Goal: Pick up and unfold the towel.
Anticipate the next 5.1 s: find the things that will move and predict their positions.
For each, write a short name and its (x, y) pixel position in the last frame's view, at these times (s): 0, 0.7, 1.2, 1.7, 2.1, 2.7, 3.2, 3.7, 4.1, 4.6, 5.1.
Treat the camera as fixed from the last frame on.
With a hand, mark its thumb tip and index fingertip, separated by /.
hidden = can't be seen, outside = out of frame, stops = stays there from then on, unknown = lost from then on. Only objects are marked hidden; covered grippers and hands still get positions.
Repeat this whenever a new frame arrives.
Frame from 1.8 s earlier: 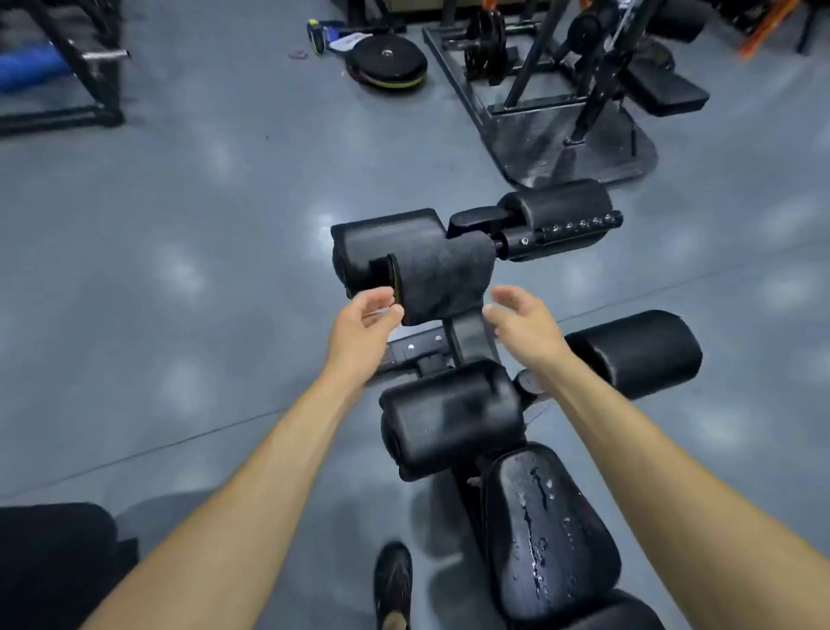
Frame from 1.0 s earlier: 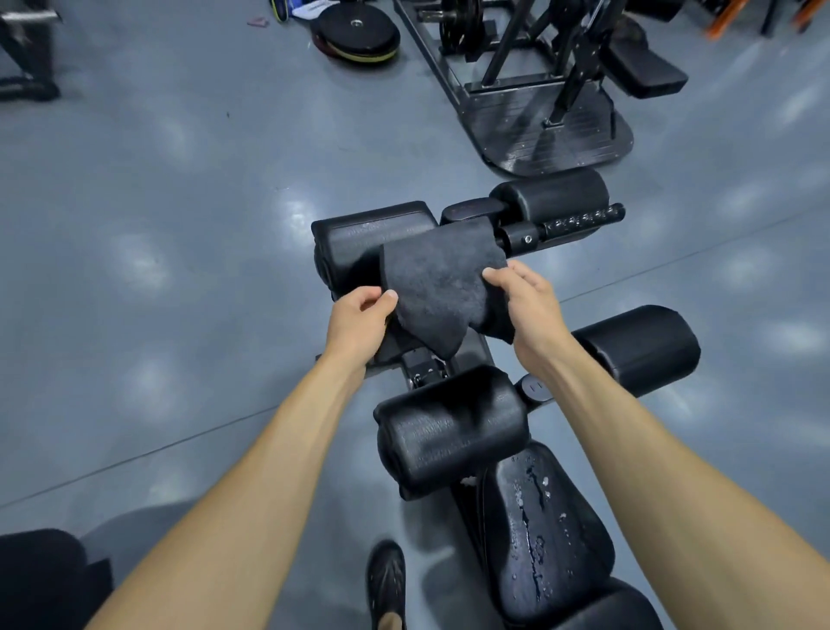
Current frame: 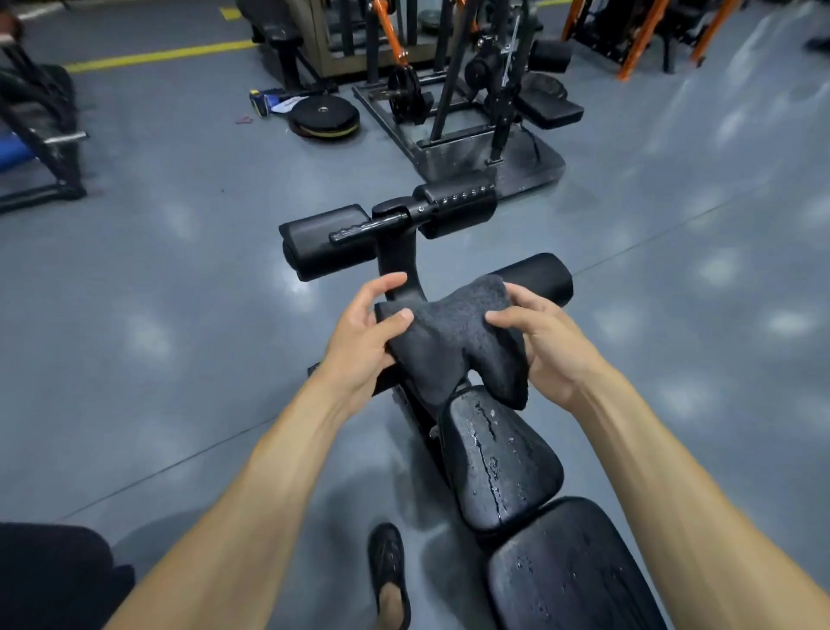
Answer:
dark gray towel with yellow inner side: (454, 340) (572, 538) (488, 550) (470, 591) outside outside outside outside outside outside outside
left hand: (414, 318)/(414, 282) (510, 483)/(511, 432) (449, 536)/(477, 485) (444, 531)/(454, 497) (482, 604)/(484, 577) outside outside outside outside outside outside
right hand: (487, 321)/(473, 296) (603, 519)/(589, 454) (515, 584)/(501, 513) (501, 537)/(526, 598) (548, 614)/outside outside outside outside outside outside outside

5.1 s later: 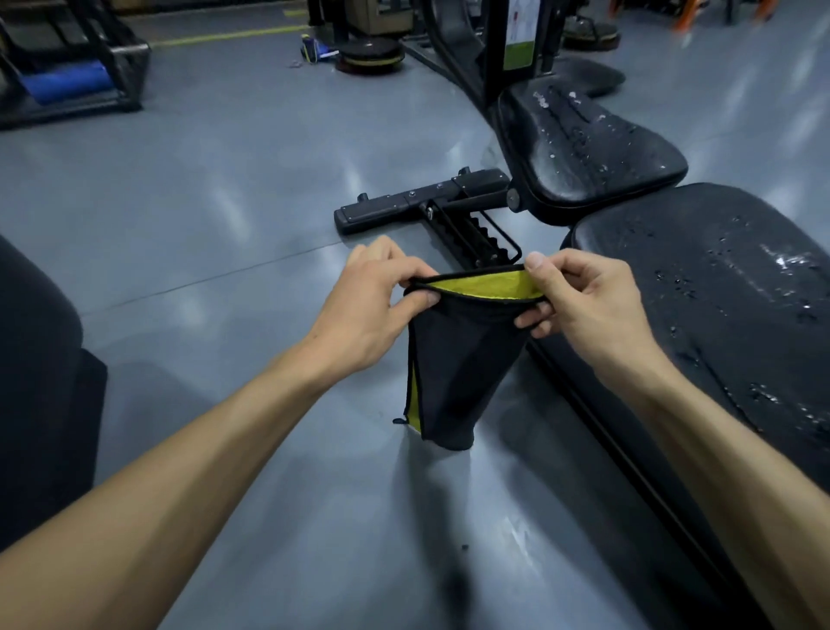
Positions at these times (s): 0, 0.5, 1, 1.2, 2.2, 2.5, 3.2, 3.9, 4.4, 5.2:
dark gray towel with yellow inner side: (464, 348) (517, 374) (407, 241) (390, 183) (469, 247) (463, 200) (493, 170) (518, 107) (540, 89) (542, 111)
left hand: (437, 293)/(449, 287) (478, 251)/(491, 244) (382, 56)/(391, 71) outside/(376, 28) (430, 208)/(442, 213) (429, 119)/(425, 114) (479, 134)/(479, 138) (502, 47)/(508, 50) outside (518, 91)/(525, 89)
right hand: (531, 253)/(527, 284) (592, 285)/(590, 257) (459, 188)/(444, 181) (463, 50)/(445, 63) (524, 191)/(507, 183) (526, 134)/(544, 133) (518, 168)/(525, 158) (558, 76)/(562, 83) (604, 14)/(579, 68) (571, 91)/(576, 82)

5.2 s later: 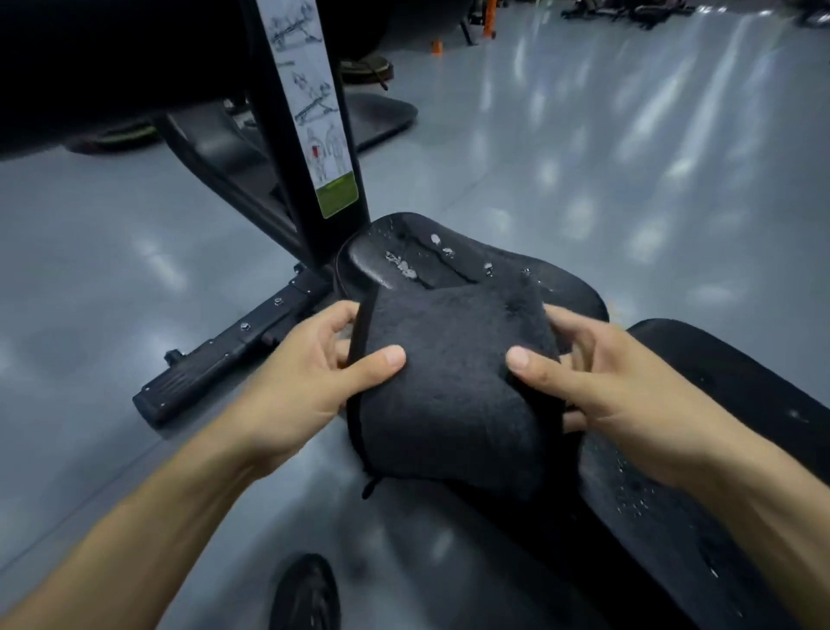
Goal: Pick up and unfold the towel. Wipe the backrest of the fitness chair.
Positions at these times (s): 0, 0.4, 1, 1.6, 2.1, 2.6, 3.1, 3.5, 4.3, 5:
dark gray towel with yellow inner side: (456, 383) (440, 405) (459, 485) (453, 385) (432, 246) (367, 210) (348, 233) (347, 243) (346, 228) (371, 224)
left hand: (397, 352)/(398, 321) (399, 376)/(383, 332) (393, 412)/(388, 417) (412, 311)/(420, 293) (321, 261)/(333, 258) (318, 257)/(332, 252) (313, 277)/(318, 287) (307, 280)/(306, 296) (263, 260)/(283, 265) (256, 257)/(272, 258)
right hand: (503, 359)/(490, 315) (469, 447)/(471, 333) (494, 453)/(467, 427) (502, 356)/(443, 364) (411, 196)/(432, 237) (352, 238)/(344, 213) (341, 274)/(327, 240) (339, 297)/(324, 256) (332, 246)/(339, 240) (349, 212)/(381, 214)

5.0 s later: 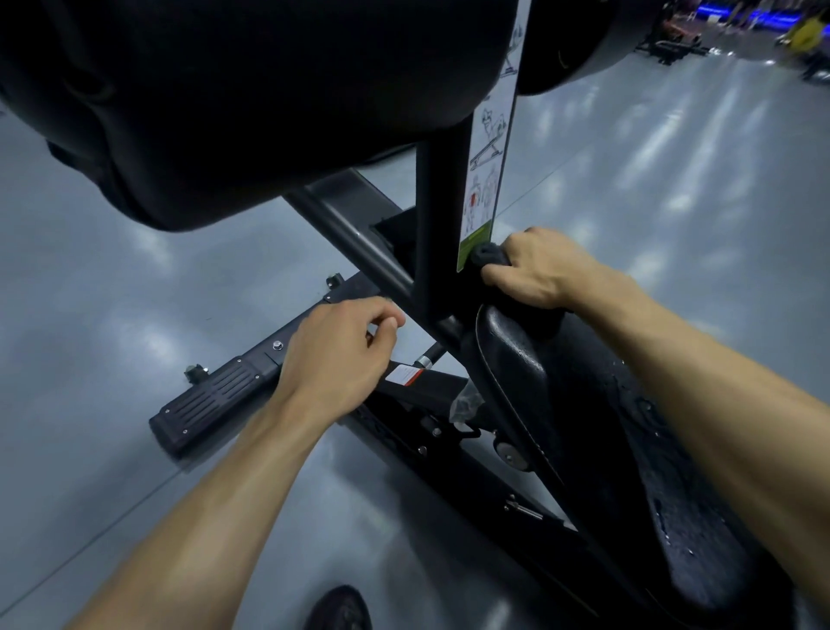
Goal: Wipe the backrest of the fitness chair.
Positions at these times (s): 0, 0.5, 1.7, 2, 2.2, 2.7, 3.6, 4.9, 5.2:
dark gray towel with yellow inner side: (512, 286) (511, 278) (512, 277) (505, 278) (502, 295) (627, 443) (578, 377) (680, 584) (709, 466)
left hand: (387, 319)/(404, 321) (387, 299)/(406, 303) (382, 284)/(405, 288) (390, 275)/(415, 281) (396, 279)/(419, 286) (449, 338)/(473, 345) (471, 321)/(489, 330) (515, 370)/(522, 346) (517, 385)/(526, 349)
right hand: (485, 267)/(526, 275) (454, 287)/(493, 296) (461, 286)/(497, 290) (454, 320)/(480, 325) (460, 339)/(490, 348) (587, 512)/(564, 436) (502, 438)/(528, 334) (571, 629)/(605, 524) (659, 456)/(673, 391)

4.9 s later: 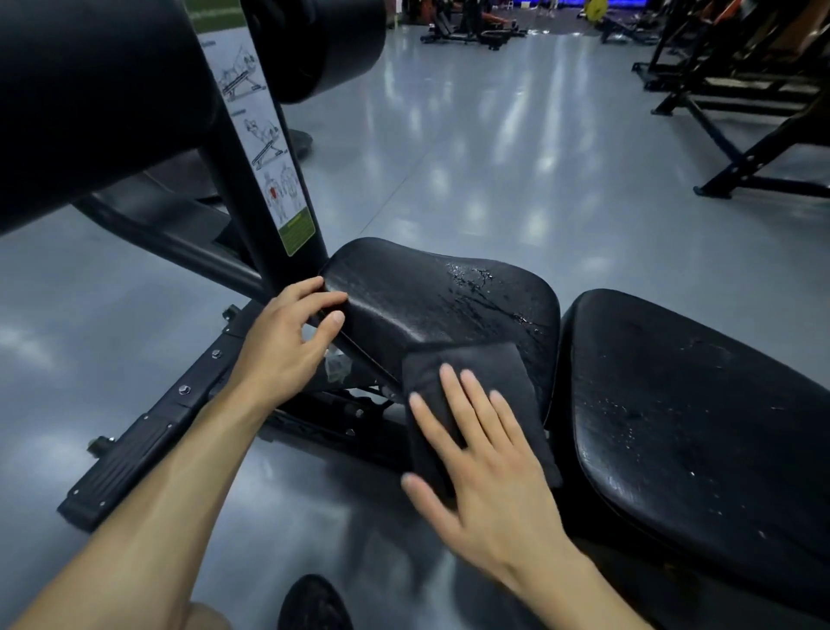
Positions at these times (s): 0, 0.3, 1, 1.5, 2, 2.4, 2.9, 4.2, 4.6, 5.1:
dark gray towel with yellow inner side: (475, 413) (488, 333) (473, 324) (417, 262) (485, 272) (432, 283) (410, 282) (440, 306) (482, 407) (507, 358)
left hand: (338, 312)/(345, 294) (344, 322)/(348, 295) (314, 287)/(331, 276) (301, 274)/(311, 260) (315, 270)/(316, 256) (319, 270)/(321, 257) (305, 269)/(314, 255) (287, 269)/(310, 263) (376, 300)/(393, 296) (389, 283)/(402, 287)
right hand: (412, 474)/(422, 395) (450, 337)/(460, 291) (432, 337)/(434, 288) (377, 267)/(382, 235) (470, 255)/(479, 247) (405, 311)/(401, 264) (369, 318)/(371, 258) (431, 351)/(404, 299) (462, 486)/(430, 401) (477, 391)/(479, 322)

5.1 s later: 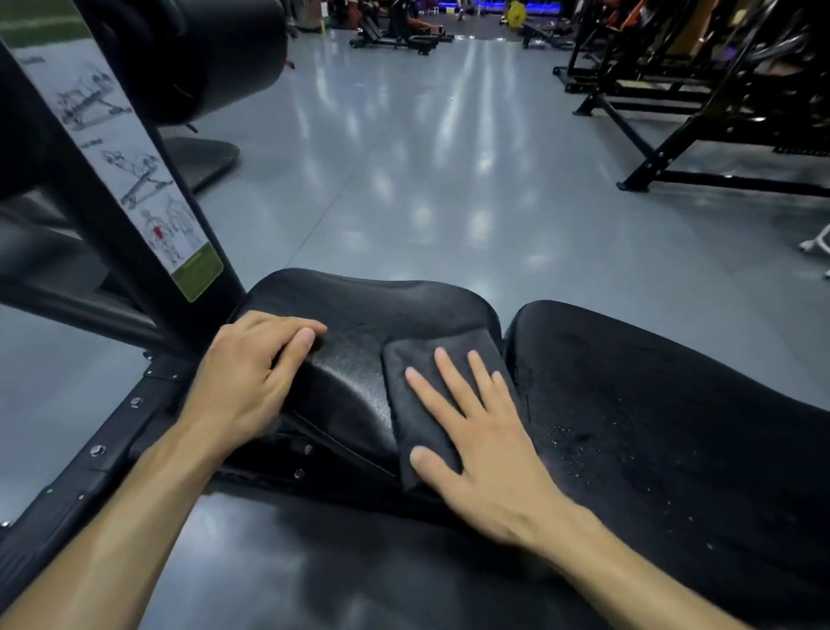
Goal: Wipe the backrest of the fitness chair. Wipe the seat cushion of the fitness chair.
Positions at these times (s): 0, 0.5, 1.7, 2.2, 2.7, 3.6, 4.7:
dark gray towel with yellow inner side: (444, 403) (397, 388) (438, 412) (536, 485) outside (553, 464) (588, 378)
left hand: (307, 330)/(325, 329) (298, 311)/(319, 311) (309, 337)/(327, 329) (403, 371)/(422, 364) (517, 461)/(530, 457) (468, 389)/(494, 375) (473, 368)/(506, 355)
right hand: (414, 445)/(411, 364) (370, 449)/(349, 364) (386, 463)/(404, 365) (546, 453)/(533, 459) outside (486, 490)/(508, 416) (542, 372)/(539, 326)

